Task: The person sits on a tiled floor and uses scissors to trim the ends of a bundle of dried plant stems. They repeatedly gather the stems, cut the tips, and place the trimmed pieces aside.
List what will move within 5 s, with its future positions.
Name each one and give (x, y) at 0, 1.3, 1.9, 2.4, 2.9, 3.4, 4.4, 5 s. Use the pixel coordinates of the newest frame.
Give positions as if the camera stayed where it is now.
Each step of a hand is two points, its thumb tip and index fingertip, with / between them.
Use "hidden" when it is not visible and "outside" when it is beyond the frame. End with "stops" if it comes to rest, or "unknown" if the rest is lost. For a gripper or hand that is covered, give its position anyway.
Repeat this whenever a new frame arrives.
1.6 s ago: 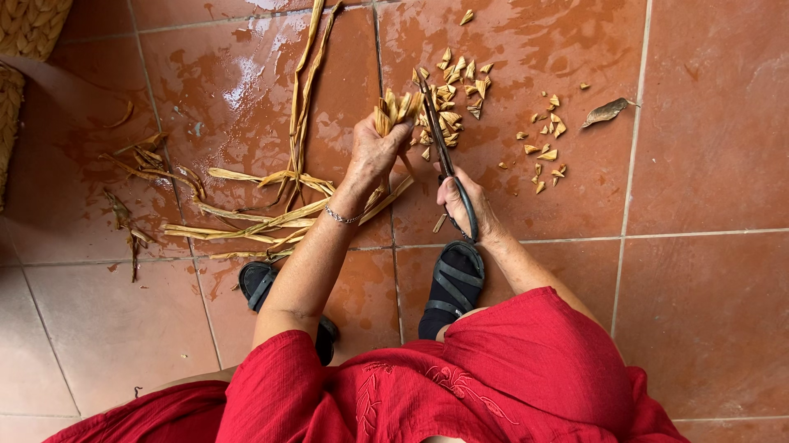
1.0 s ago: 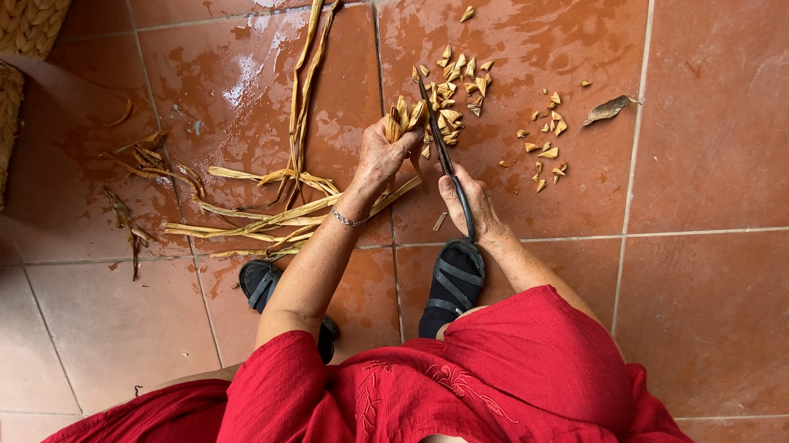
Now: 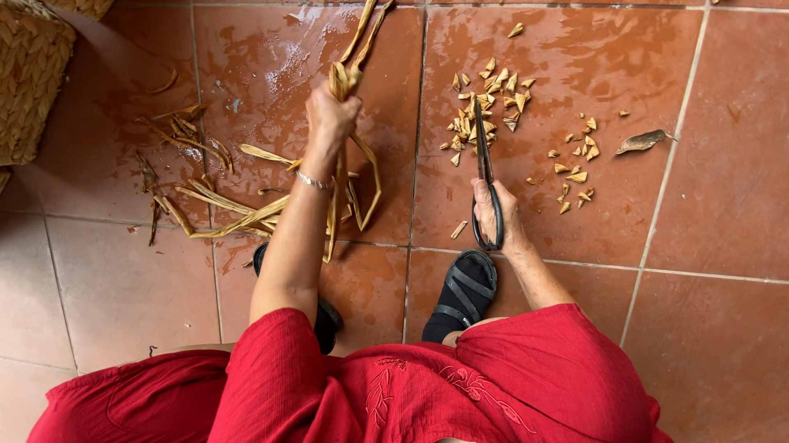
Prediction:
black scissors: (485, 175) (462, 160) (460, 177) (459, 172) (485, 168) (471, 177) (452, 190) (469, 173)
bundle of dried stems: (339, 166) (352, 217) (384, 191) (381, 196) (357, 179) (348, 166) (404, 148) (402, 191)
long dried stem: (349, 76) (366, 187) hidden hidden hidden hidden hidden hidden
long dried stem: (346, 55) (346, 55) (346, 55) (346, 55) (346, 55) (353, 88) hidden hidden
left hand: (358, 101)/(355, 86) (383, 170)/(380, 160) (437, 125)/(432, 125) (433, 134)/(432, 137) (379, 113)/(375, 109) (358, 101)/(358, 98) (423, 79)/(411, 79) (438, 140)/(438, 139)
right hand: (479, 184)/(473, 191) (467, 160)/(450, 172) (449, 197)/(459, 180) (466, 193)/(447, 181) (482, 180)/(468, 180) (469, 189)/(457, 187) (455, 201)/(447, 204) (471, 190)/(459, 175)

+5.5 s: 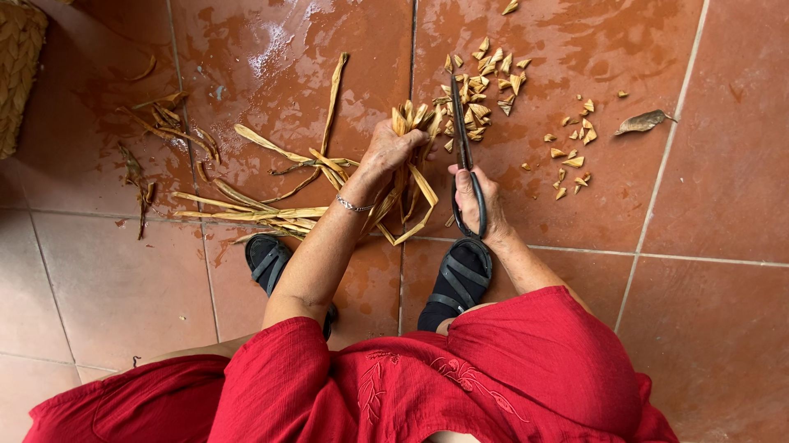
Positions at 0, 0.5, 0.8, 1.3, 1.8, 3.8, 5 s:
black scissors: (464, 158) (466, 159) (454, 163) (452, 164) (451, 159) (482, 131) (461, 145)
bundle of dried stems: (394, 182) (338, 147) (344, 147) (354, 153) (385, 174) (81, 74) (229, 65)
shorter bent dried stem: (327, 133) (330, 116) hidden hidden hidden hidden hidden
left hand: (421, 134)/(424, 133) (336, 83)/(330, 78) (350, 85)/(344, 77) (373, 87)/(371, 87) (421, 121)/(416, 123) (213, 9)/(220, 13) (265, 1)/outside
right hand: (461, 172)/(452, 171) (464, 174)/(455, 173) (453, 180)/(448, 169) (451, 183)/(444, 168) (454, 184)/(444, 164) (494, 175)/(498, 130) (461, 172)/(472, 140)

